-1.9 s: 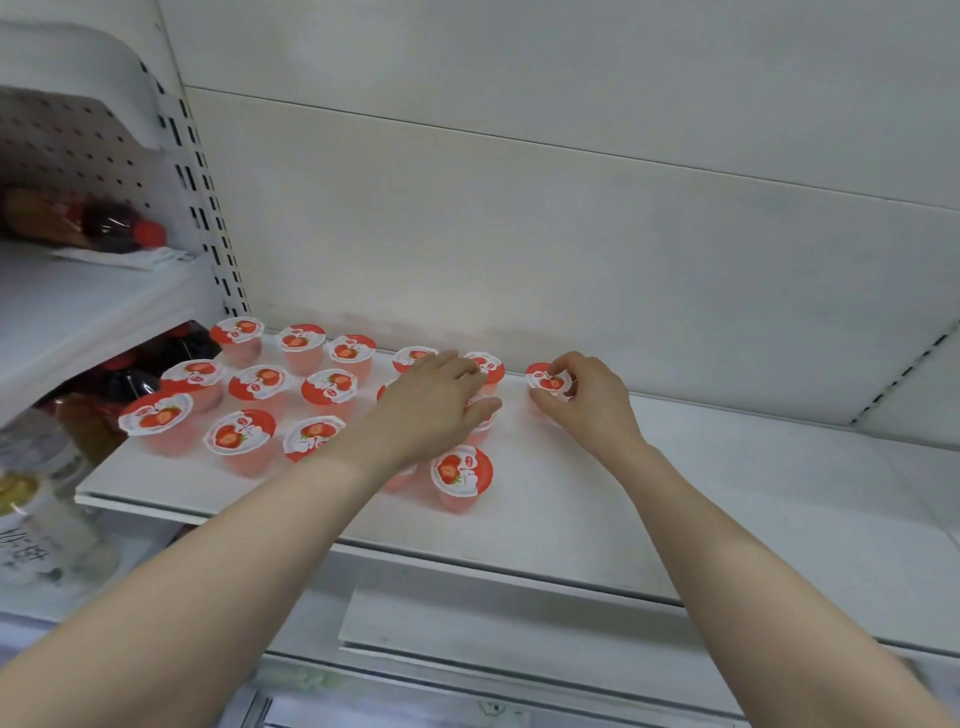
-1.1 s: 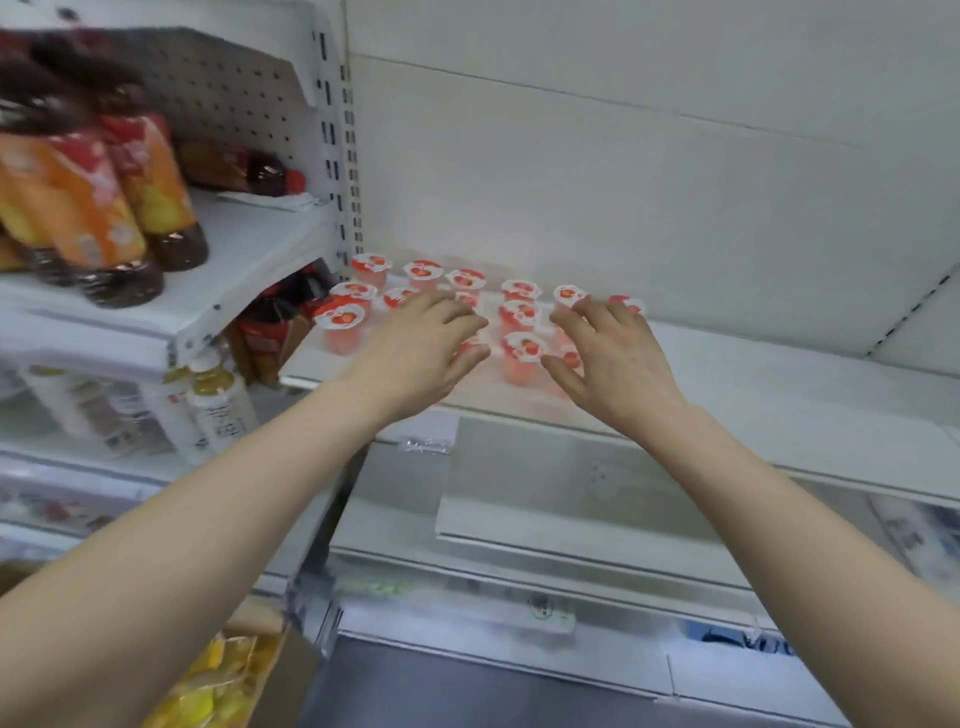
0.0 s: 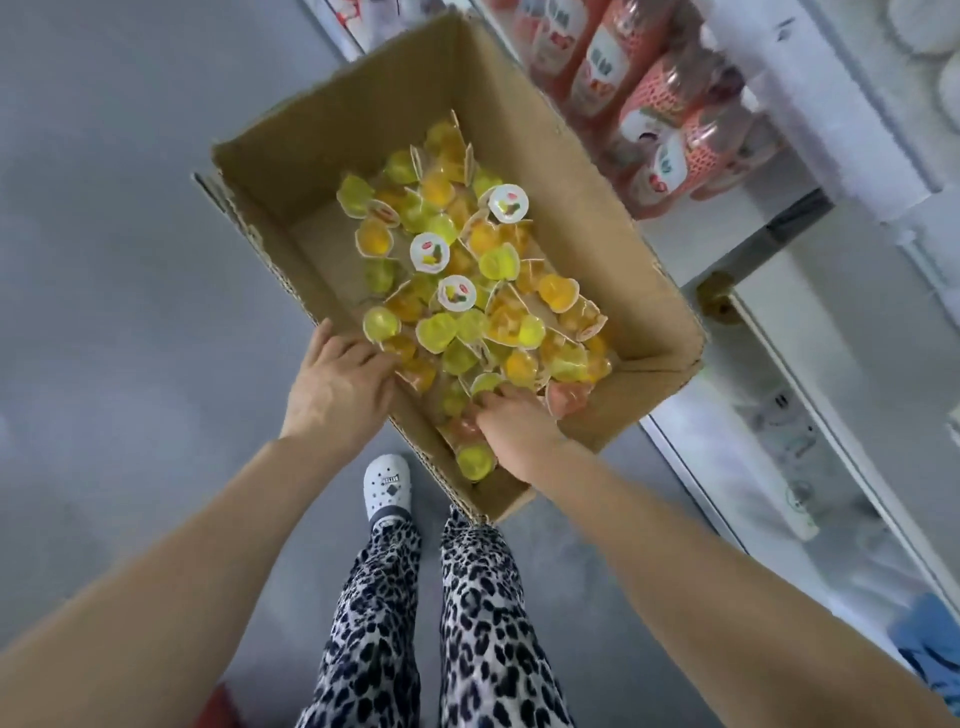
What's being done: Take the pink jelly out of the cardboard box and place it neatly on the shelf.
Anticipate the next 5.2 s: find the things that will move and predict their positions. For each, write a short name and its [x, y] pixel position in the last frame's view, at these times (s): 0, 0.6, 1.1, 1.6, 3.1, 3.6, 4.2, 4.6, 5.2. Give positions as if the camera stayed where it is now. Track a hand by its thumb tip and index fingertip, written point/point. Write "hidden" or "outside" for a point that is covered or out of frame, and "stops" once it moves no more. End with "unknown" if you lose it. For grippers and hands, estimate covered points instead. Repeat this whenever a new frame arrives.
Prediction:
pink jelly cup: [605, 386] [578, 318] [606, 322] [611, 342] hidden hidden hidden hidden hidden
pink jelly cup: [567, 396] [567, 396] [579, 398] [520, 375] hidden hidden hidden hidden hidden
left hand: [386, 375]/[391, 368] [450, 394]/[469, 366] [576, 389]/[584, 369] [523, 382]/[518, 339] unknown
right hand: [500, 433]/[478, 419] [582, 345]/[586, 300] [612, 346]/[615, 312] [592, 361]/[610, 317] unknown

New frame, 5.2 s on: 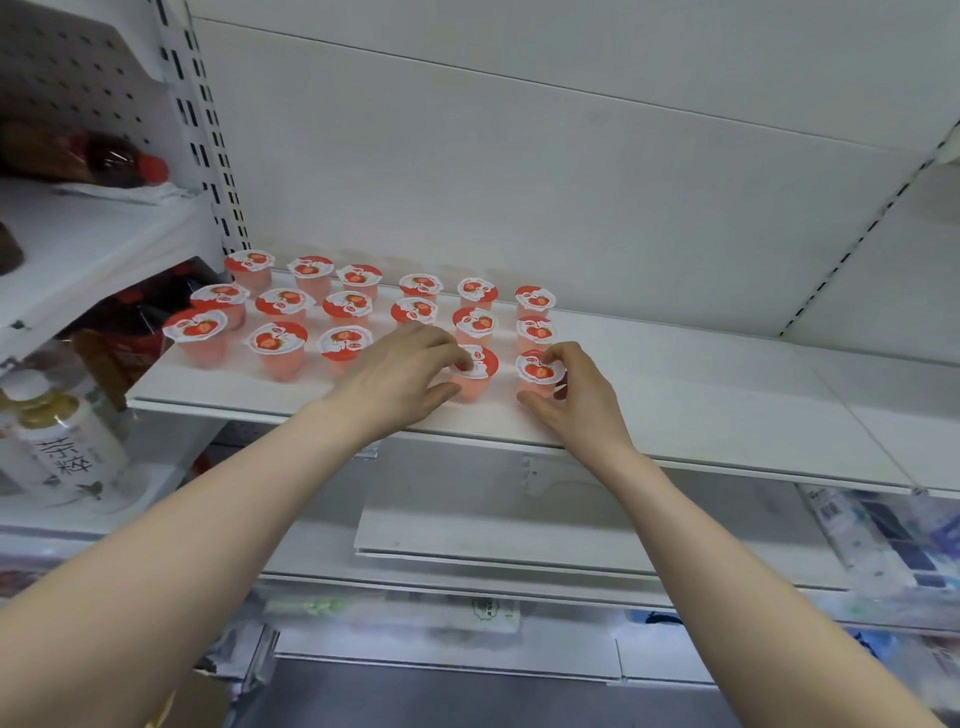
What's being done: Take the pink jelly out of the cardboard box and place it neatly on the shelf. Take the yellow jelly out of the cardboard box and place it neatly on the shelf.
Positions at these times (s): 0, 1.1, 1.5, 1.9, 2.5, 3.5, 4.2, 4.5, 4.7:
left hand: [456, 384]/[465, 363] outside/[21, 550] outside outside outside outside outside outside outside
right hand: [523, 395]/[541, 368] [188, 602]/[229, 530] outside outside outside outside outside outside outside

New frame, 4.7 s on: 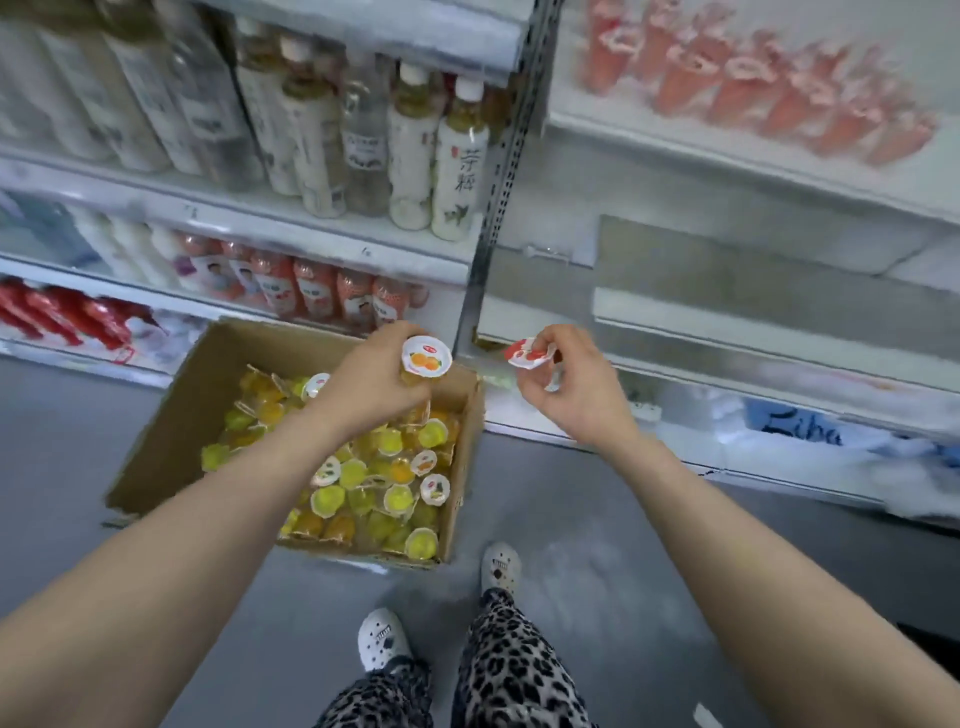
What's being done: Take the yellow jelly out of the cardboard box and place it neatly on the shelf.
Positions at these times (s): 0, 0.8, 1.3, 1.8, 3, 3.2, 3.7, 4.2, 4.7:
pink jelly cup: [530, 359] outside outside outside hidden hidden outside outside hidden
yellow jelly cup: [425, 360] outside outside outside outside outside outside outside hidden
left hand: [431, 389]/[426, 339] outside outside outside outside outside [954, 77]/[936, 82] outside/[943, 76] [900, 71]/[890, 44]
right hand: [526, 379]/[537, 354] outside outside outside outside outside outside outside outside/[956, 50]

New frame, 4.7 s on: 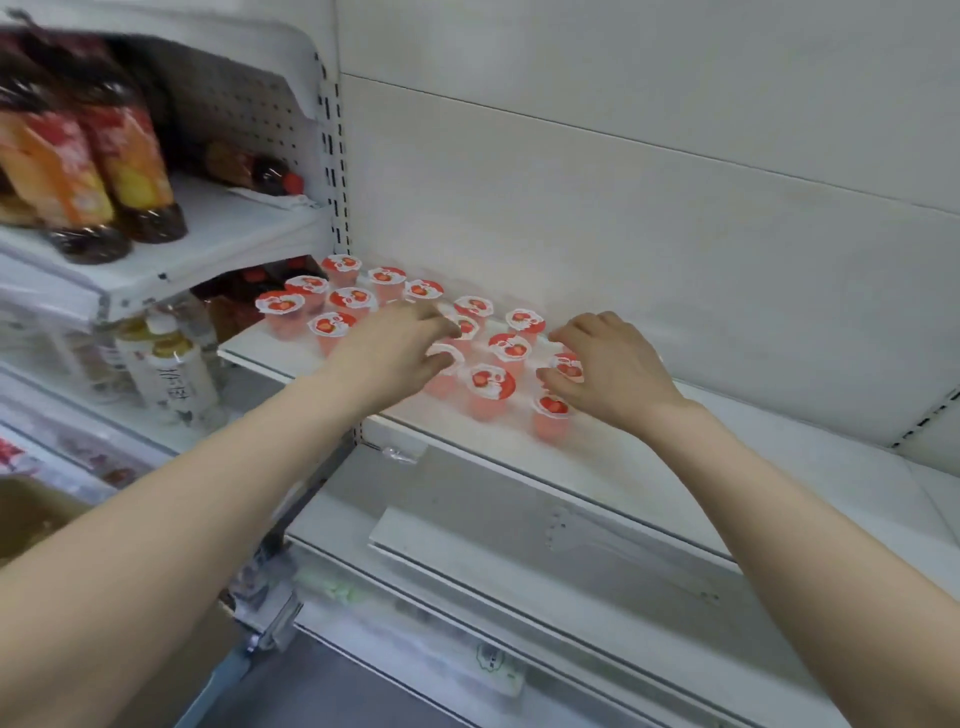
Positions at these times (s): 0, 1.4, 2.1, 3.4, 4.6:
yellow jelly cup: hidden hidden [89, 640] [66, 617] [621, 444]
yellow jelly cup: hidden hidden hidden outside [452, 417]
left hand: [451, 357]/[455, 333] outside outside outside [461, 423]/[476, 391]
right hand: [544, 369]/[552, 341] [78, 635]/[53, 631] [87, 657]/[91, 629] [45, 643]/[73, 594] [604, 455]/[624, 435]

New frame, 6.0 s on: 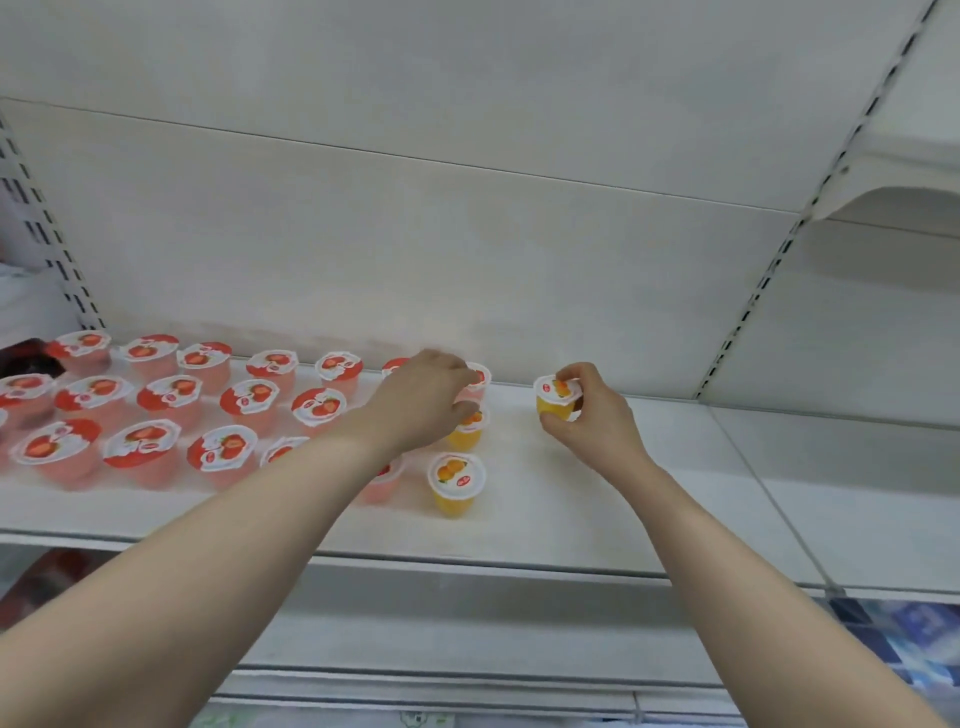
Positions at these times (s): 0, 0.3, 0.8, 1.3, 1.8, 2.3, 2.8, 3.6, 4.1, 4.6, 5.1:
yellow jelly cup: [557, 396] [529, 395] [515, 387] stops
left hand: [473, 402]/[479, 373] [475, 407]/[478, 375] [473, 405]/[475, 374] [425, 395]/[423, 361] outside outside outside outside outside outside outside
right hand: [544, 415]/[558, 382] [516, 411]/[530, 384] [506, 403]/[517, 379] [499, 395]/[506, 351] [100, 593]/[136, 512] outside outside outside outside outside outside

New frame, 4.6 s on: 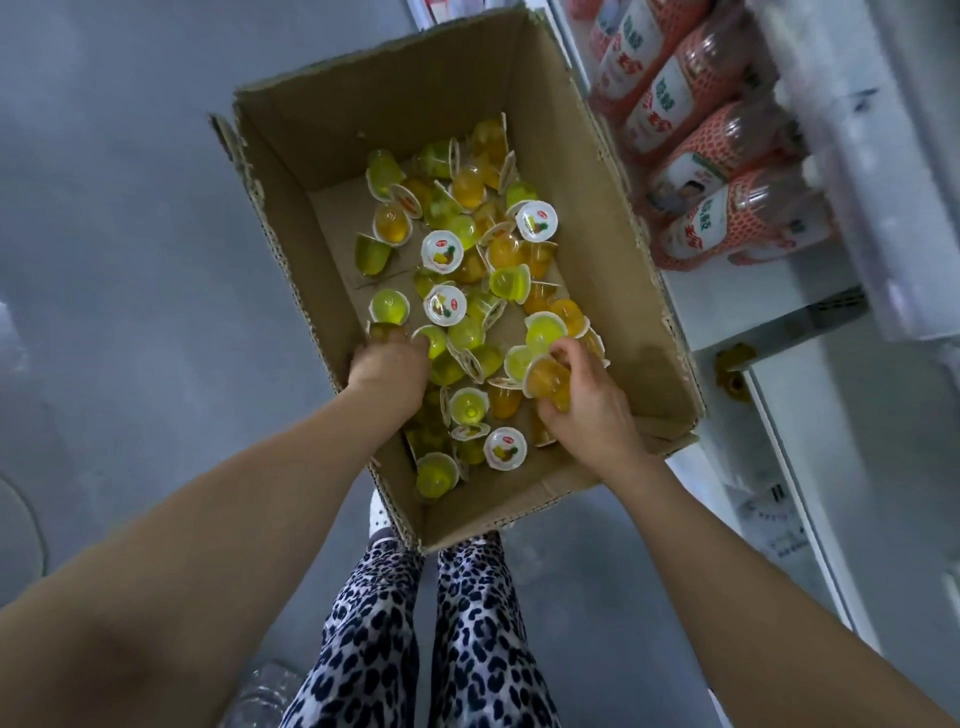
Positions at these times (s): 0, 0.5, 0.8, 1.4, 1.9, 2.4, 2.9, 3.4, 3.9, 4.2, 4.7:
yellow jelly cup: [549, 380] [779, 535] outside hidden hidden hidden hidden hidden hidden hidden hidden
yellow jelly cup: [457, 382] [527, 419] outside hidden hidden hidden hidden hidden hidden hidden hidden
left hand: [400, 383]/[410, 348] [518, 483]/[556, 397] outside unknown
right hand: [539, 399]/[548, 349] [733, 582]/[788, 544] outside unknown

